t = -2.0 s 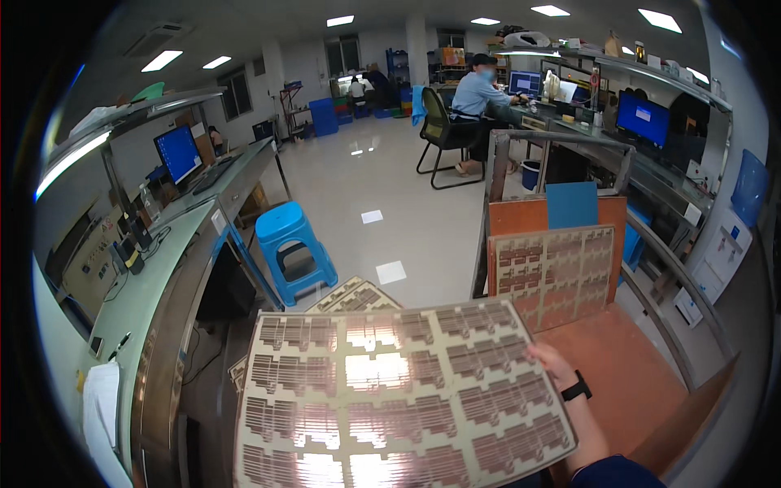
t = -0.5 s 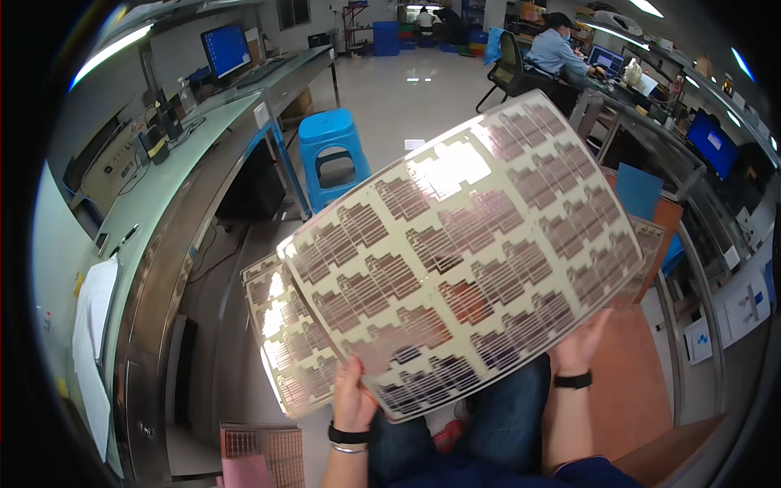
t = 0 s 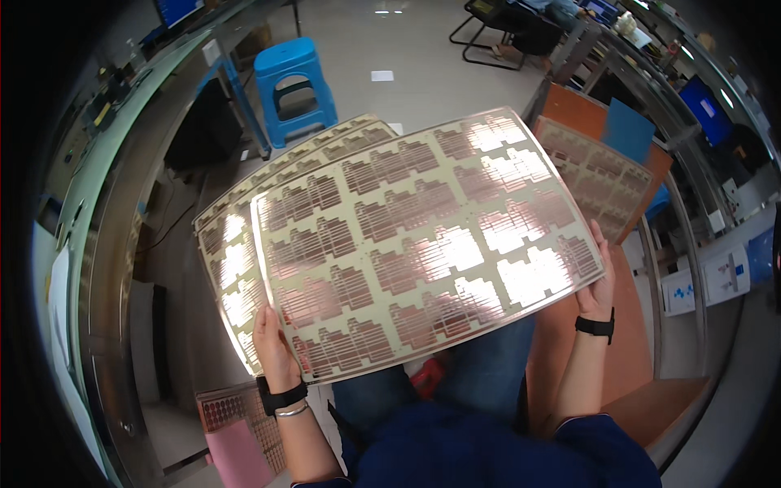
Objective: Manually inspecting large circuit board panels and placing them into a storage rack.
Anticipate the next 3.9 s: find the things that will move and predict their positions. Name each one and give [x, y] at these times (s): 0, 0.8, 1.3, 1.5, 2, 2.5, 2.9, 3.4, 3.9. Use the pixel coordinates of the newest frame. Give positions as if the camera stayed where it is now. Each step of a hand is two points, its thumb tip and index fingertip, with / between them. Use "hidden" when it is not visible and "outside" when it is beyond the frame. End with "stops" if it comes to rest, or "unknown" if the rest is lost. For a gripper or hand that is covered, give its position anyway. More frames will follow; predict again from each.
large green and copper circuit board panel: [421, 244] [459, 235] [455, 285] [456, 284] [541, 251] [600, 187] [618, 257] [571, 241] [597, 195]
large green and copper circuit board panel: [234, 256] [234, 256] [234, 256] [234, 256] [234, 256] [234, 256] [234, 256] [234, 256] [297, 228]
left hand: [268, 310]/[278, 300] [237, 324]/[238, 309] [289, 308]/[282, 289] [285, 317]/[279, 297] [290, 320]/[300, 301] [333, 325]/[338, 288] [300, 306]/[304, 291] [292, 302]/[297, 287] [219, 339]/[216, 330]
right hand: [604, 240]/[588, 221] [626, 242]/[615, 228] [611, 221]/[598, 205] [603, 225]/[587, 209] [597, 244]/[580, 224] [591, 277]/[589, 256] [641, 308]/[640, 297] [639, 250]/[628, 244] [459, 210]/[454, 191]

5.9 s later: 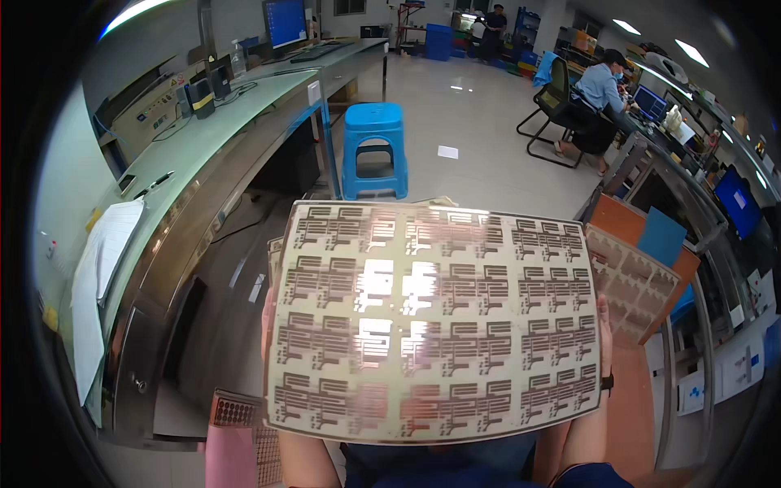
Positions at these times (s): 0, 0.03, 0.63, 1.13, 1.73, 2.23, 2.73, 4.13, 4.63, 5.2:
large green and copper circuit board panel: [433, 320] [431, 325] [447, 280] [434, 308] [451, 280] [440, 323] [492, 318] [483, 347] [450, 304] [470, 313]
left hand: [277, 313]/[278, 292] [275, 314]/[278, 293] [360, 367]/[378, 341] [354, 368]/[365, 352] [374, 367]/[383, 346] [320, 342]/[325, 331] [315, 346]/[321, 337] [287, 326]/[302, 308] [360, 367]/[384, 343] [350, 367]/[364, 345]
right hand: [601, 304]/[590, 291] [600, 305]/[588, 291] [534, 335]/[519, 320] [587, 324]/[562, 315] [558, 335]/[550, 315] [625, 328]/[616, 309] [623, 332]/[615, 316] [609, 343]/[596, 322] [561, 336]/[555, 338] [597, 330]/[566, 314]

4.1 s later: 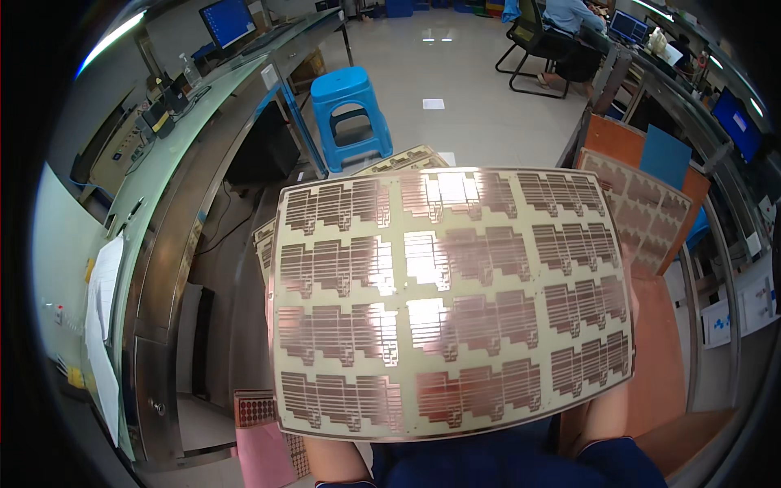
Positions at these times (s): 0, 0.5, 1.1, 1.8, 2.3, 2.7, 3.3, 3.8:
large green and copper circuit board panel: [454, 299] [420, 248] [452, 249] [459, 234] [463, 239] [483, 243] [509, 227] [483, 199]
left hand: [279, 309]/[295, 287] [358, 338]/[383, 307] [349, 340]/[362, 314] [378, 353]/[405, 338] [349, 328]/[357, 310] [331, 316]/[337, 307] [327, 317]/[333, 310] [287, 306]/[293, 290]
right hand: [635, 276]/[617, 253] [581, 272]/[574, 275] [619, 261]/[582, 246] [577, 289]/[572, 264] [655, 258]/[641, 246] [650, 213]/[622, 213] [645, 221]/[619, 217] [645, 210]/[637, 198]

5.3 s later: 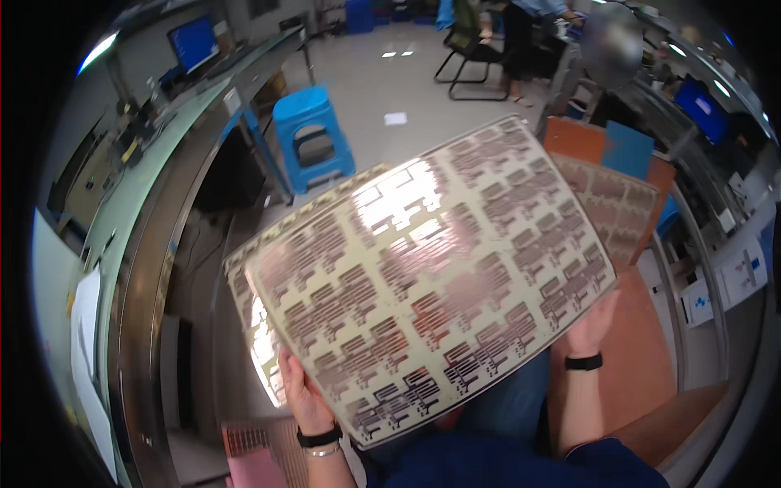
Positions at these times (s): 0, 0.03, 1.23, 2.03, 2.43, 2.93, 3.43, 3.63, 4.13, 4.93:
large green and copper circuit board panel: [433, 283] [436, 275] [605, 296] [591, 209] [585, 217] stops
large green and copper circuit board panel: [250, 317] [250, 317] [250, 317] [250, 317] [354, 249] [321, 274] [304, 287] [318, 279] [382, 297] [393, 275]
left hand: [292, 360]/[288, 337] [291, 360]/[287, 337] [337, 345]/[344, 330] [312, 348]/[312, 336] [276, 343]/[276, 332] [251, 361]/[248, 354] [234, 362]/[236, 348] [240, 360]/[244, 346] [256, 371]/[261, 359] [205, 368]/[208, 366]
right hand: [613, 292]/[592, 271] [605, 293]/[582, 271] [653, 301]/[648, 298] [519, 231]/[547, 209] [528, 227]/[548, 210] [472, 275]/[470, 256] [489, 254]/[484, 240] [535, 249]/[527, 237] [577, 285]/[566, 266] [595, 268]/[589, 252]

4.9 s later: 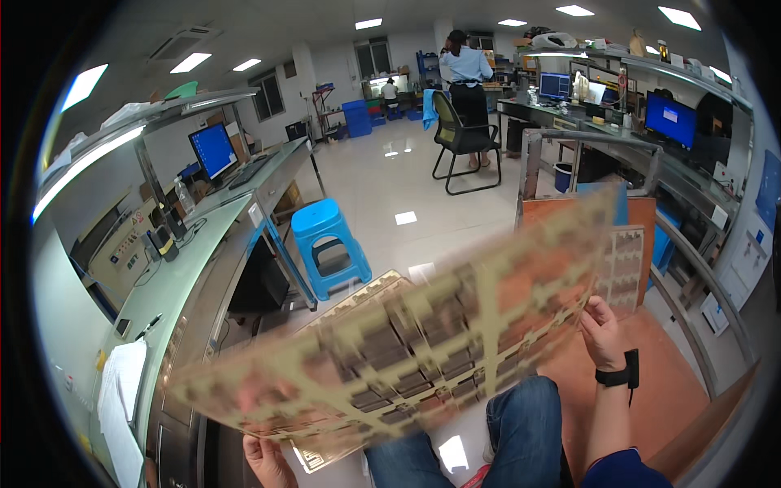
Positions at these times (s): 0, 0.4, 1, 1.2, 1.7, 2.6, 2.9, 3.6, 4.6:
large green and copper circuit board panel: [421, 342] [428, 389] [389, 353] [390, 331] [419, 383] [420, 381] [416, 371] [421, 378] [445, 368]
left hand: [257, 434]/[260, 432] [276, 399]/[282, 382] [349, 431]/[363, 414] [382, 436]/[381, 419] [371, 443]/[381, 434] [355, 449]/[378, 451] [330, 453]/[355, 439] [315, 440]/[320, 434] [304, 435]/[315, 431]
right hand: [582, 315]/[575, 304] [562, 324]/[556, 314] [518, 352]/[504, 339] [509, 372]/[495, 359] [517, 363]/[505, 366] [519, 360]/[503, 362] [523, 364]/[505, 359] [593, 320]/[573, 311] [584, 335]/[572, 320]

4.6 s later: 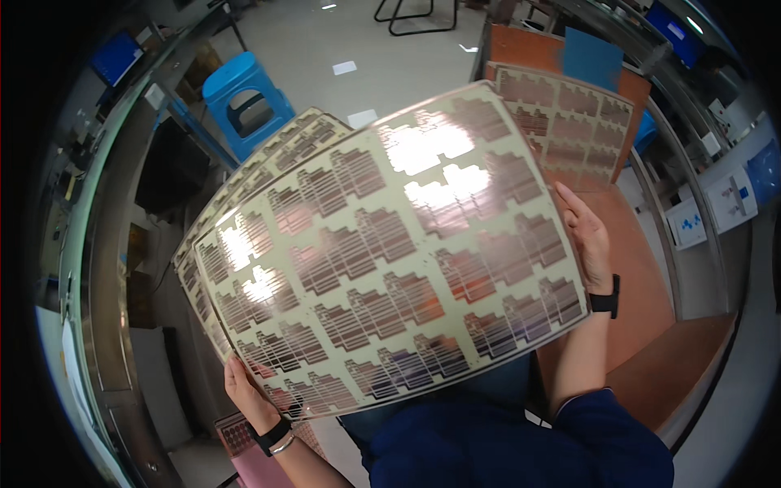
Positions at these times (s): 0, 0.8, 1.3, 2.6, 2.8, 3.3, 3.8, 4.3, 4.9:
large green and copper circuit board panel: [384, 250] [327, 298] [332, 324] [470, 203] [593, 181] [582, 229] [553, 135] stops
large green and copper circuit board panel: [262, 165] [262, 165] [262, 165] [262, 165] [262, 165] [262, 165] [291, 251] [299, 265] [295, 244]
left hand: [232, 359]/[242, 349] [230, 369]/[240, 343] [246, 382]/[244, 359] [285, 387]/[272, 347] [284, 372]/[279, 343] [285, 357]/[286, 336] [228, 374]/[223, 361] [226, 383]/[218, 371] [201, 414]/[196, 371]
right hand: [583, 216]/[562, 189] [537, 183]/[520, 171] [590, 236]/[572, 222] [582, 271]/[578, 229] [665, 259]/[658, 237] [633, 237]/[627, 232] [440, 203]/[435, 187] [472, 195]/[458, 184] [508, 239]/[484, 221]

